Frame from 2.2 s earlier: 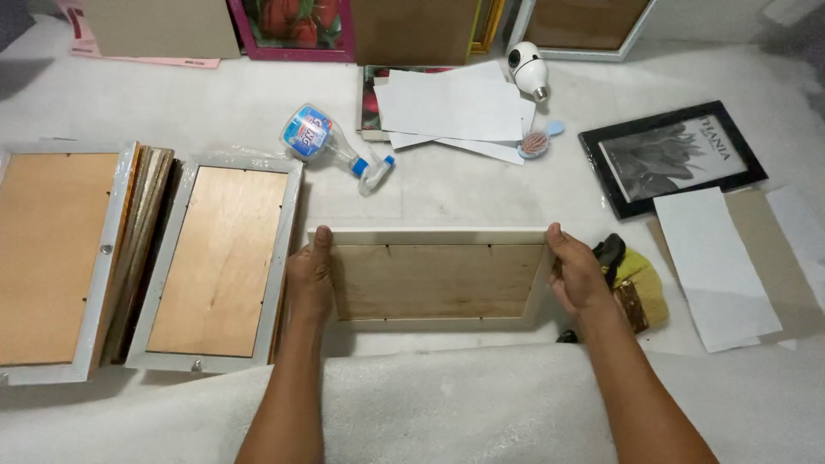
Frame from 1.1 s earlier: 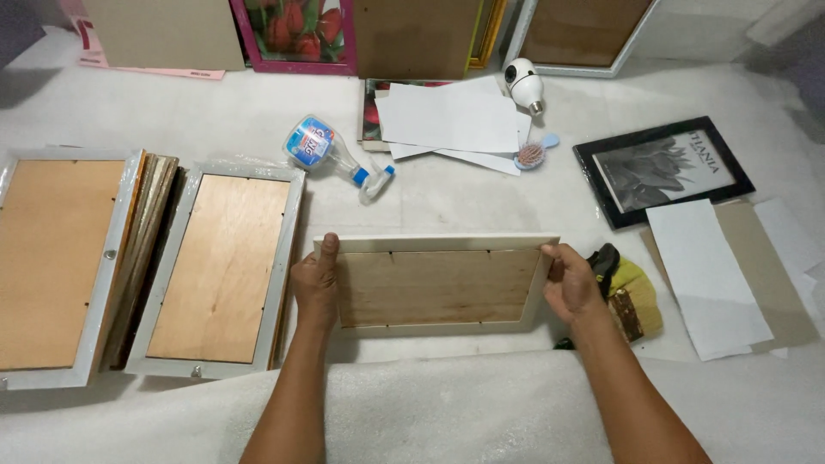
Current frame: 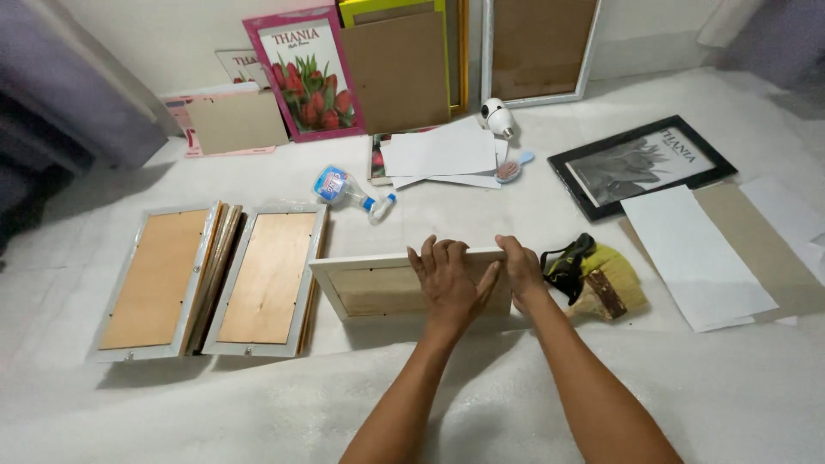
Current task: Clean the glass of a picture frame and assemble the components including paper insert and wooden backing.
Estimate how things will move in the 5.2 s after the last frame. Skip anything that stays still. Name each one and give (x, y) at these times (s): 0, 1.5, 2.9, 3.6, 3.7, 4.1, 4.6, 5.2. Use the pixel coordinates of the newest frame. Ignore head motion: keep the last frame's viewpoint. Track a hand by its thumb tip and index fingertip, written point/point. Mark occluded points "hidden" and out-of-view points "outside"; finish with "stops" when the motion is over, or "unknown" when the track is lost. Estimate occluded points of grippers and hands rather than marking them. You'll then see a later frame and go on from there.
cream picture frame with glass: (415, 286) (411, 285) (416, 276) (415, 273) (418, 274) (420, 279) (429, 275) (429, 275)
wooden backing board: (412, 290) (407, 294) (410, 313) (532, 277) (545, 259) (583, 160) (576, 173) (562, 186)
white paper insert: hidden hidden (385, 269) (398, 274) (404, 275) (421, 276) (430, 267) (430, 267)
left hand: (499, 266)/(467, 251) (501, 265)/(465, 250) (456, 255)/(455, 242) (448, 241)/(445, 222) (436, 246)/(442, 220) (450, 237)/(453, 235) (441, 249)/(414, 232) (419, 289)/(370, 278)
right hand: (496, 235)/(493, 252) (523, 227)/(519, 245) (493, 297)/(483, 289) (621, 222)/(612, 227) (655, 214)/(648, 218) (659, 204)/(652, 203) (636, 214)/(630, 209) (622, 213)/(619, 207)

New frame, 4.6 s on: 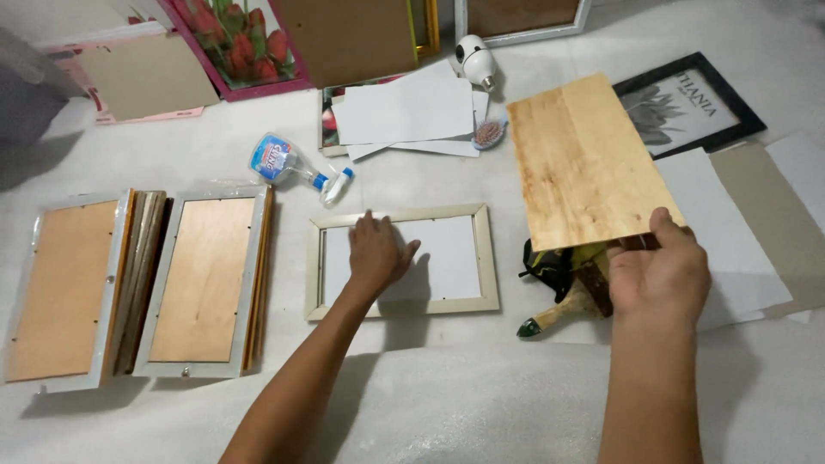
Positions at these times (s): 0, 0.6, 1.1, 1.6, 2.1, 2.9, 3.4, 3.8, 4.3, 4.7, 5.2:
wooden backing board: (590, 165) (573, 178) (569, 182) (555, 198) (508, 222) (435, 228) (406, 171) (426, 123) (427, 140) stops
white paper insert: (406, 262) (406, 262) (410, 259) (437, 241) (455, 227) (438, 231) (410, 169) (424, 114) (419, 134) stops
left hand: (417, 241)/(384, 220) (393, 288)/(336, 276) (363, 278)/(357, 278) (381, 237)/(368, 239) (375, 224)/(332, 206) (436, 246)/(434, 256) (418, 172)/(415, 183) (429, 124)/(410, 150) (368, 315)/(323, 283) (370, 357)/(304, 310) (377, 348)/(319, 306)
right hand: (669, 220)/(659, 210) (650, 219)/(644, 205) (644, 218)/(636, 204) (652, 215)/(642, 210) (607, 204)/(607, 200) (572, 215)/(580, 209) (598, 205)/(598, 199) (589, 202)/(584, 193) (616, 207)/(608, 198) (612, 222)/(609, 216) (673, 219)/(656, 205)

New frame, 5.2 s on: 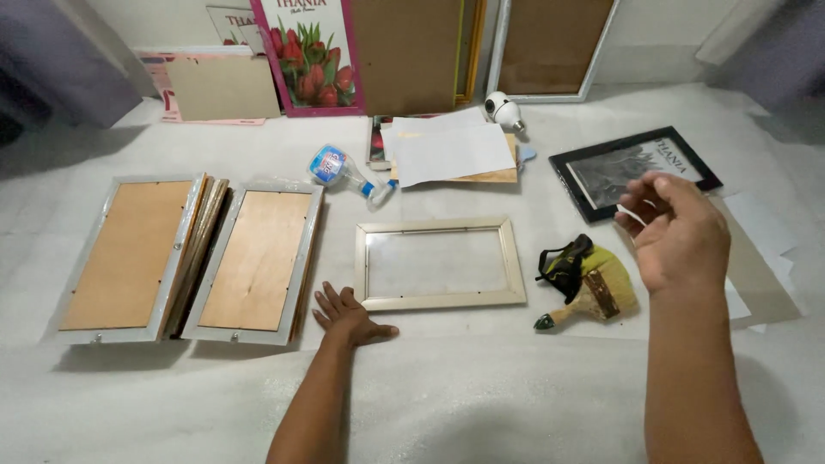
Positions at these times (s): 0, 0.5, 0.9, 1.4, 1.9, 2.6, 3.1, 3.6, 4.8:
yellow and black cloth: (574, 266) (574, 266) (580, 257) (567, 240) (495, 204) (455, 269) (446, 251) (461, 277) (485, 267)
left hand: (397, 332)/(344, 292) (388, 289)/(337, 260) (382, 243)/(378, 249) (383, 232)/(387, 239) (417, 246)/(420, 247) (448, 279)/(450, 276) (430, 279)/(443, 253) (444, 286)/(441, 280) (385, 299)/(342, 262)
right hand: (664, 186)/(654, 177) (549, 275)/(567, 256) (549, 281)/(568, 258) (571, 249)/(588, 254) (557, 216)/(548, 207) (497, 260)/(477, 248) (481, 244)/(461, 253) (495, 294)/(479, 285) (484, 278)/(504, 259)

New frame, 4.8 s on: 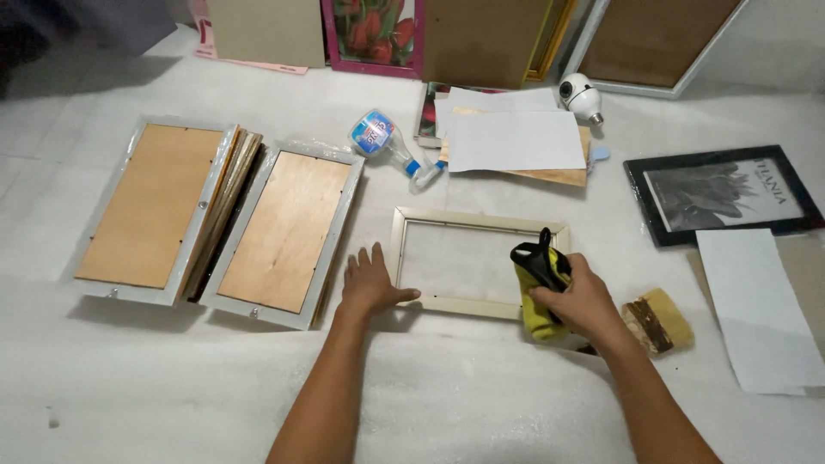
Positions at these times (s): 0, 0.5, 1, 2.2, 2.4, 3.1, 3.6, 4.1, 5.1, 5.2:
yellow and black cloth: (541, 284) (518, 288) (483, 252) (460, 284) (457, 279) (457, 284) (448, 244) (453, 286) (504, 271) (537, 272)
right hand: (532, 292)/(555, 271) (519, 302)/(523, 279) (483, 263)/(486, 237) (456, 297)/(442, 288) (450, 284)/(435, 274) (450, 292)/(435, 282) (445, 242)/(434, 232) (453, 301)/(436, 282) (507, 276)/(507, 261) (538, 276)/(542, 263)

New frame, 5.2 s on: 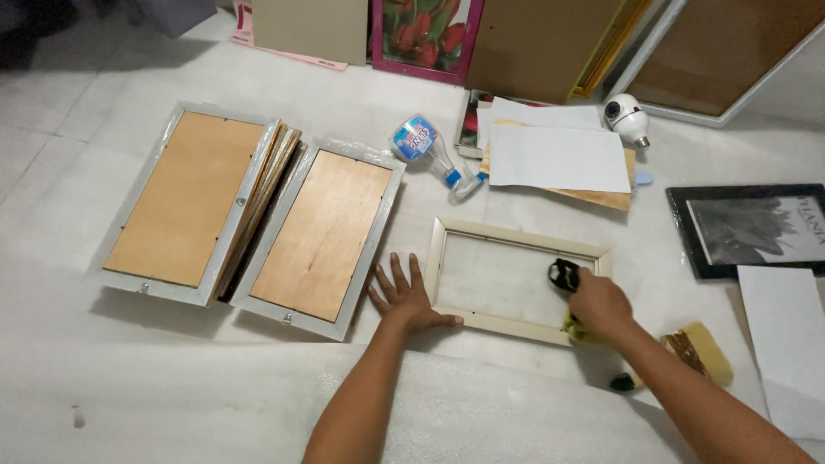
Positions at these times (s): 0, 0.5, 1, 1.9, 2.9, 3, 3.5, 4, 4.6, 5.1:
yellow and black cloth: (574, 293) (453, 265) (578, 283) (554, 275) (498, 280) (525, 295) (517, 290) (532, 302) (473, 274) (586, 279)
right hand: (576, 298)/(578, 284) (454, 270)/(460, 254) (585, 285)/(587, 274) (561, 275)/(563, 285) (502, 289)/(488, 272) (529, 309)/(516, 290) (512, 302)/(510, 283) (542, 314)/(524, 296) (483, 286)/(474, 261) (590, 290)/(584, 273)

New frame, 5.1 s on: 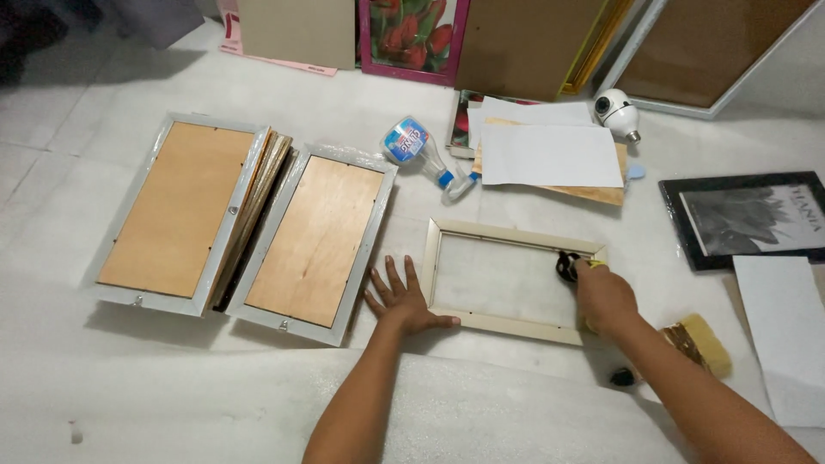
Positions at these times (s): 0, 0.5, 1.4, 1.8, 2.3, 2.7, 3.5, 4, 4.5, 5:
yellow and black cloth: (580, 278) (458, 251) (469, 262) (519, 272) (661, 312) (658, 285) (658, 285) (658, 285) (658, 285) hidden
clear spray bottle with blue label: (421, 152) (421, 152) (421, 152) (421, 152) (421, 152) (421, 152) (420, 147) (480, 156) (658, 279) (694, 285)
right hand: (585, 289)/(579, 272) (459, 257)/(460, 251) (463, 277)/(464, 276) (524, 285)/(516, 271) (652, 296)/(703, 269) (565, 258)/(581, 231) (436, 191)/(429, 180) (501, 170)/(488, 143) (631, 322)/(635, 268) (640, 298)/(662, 257)

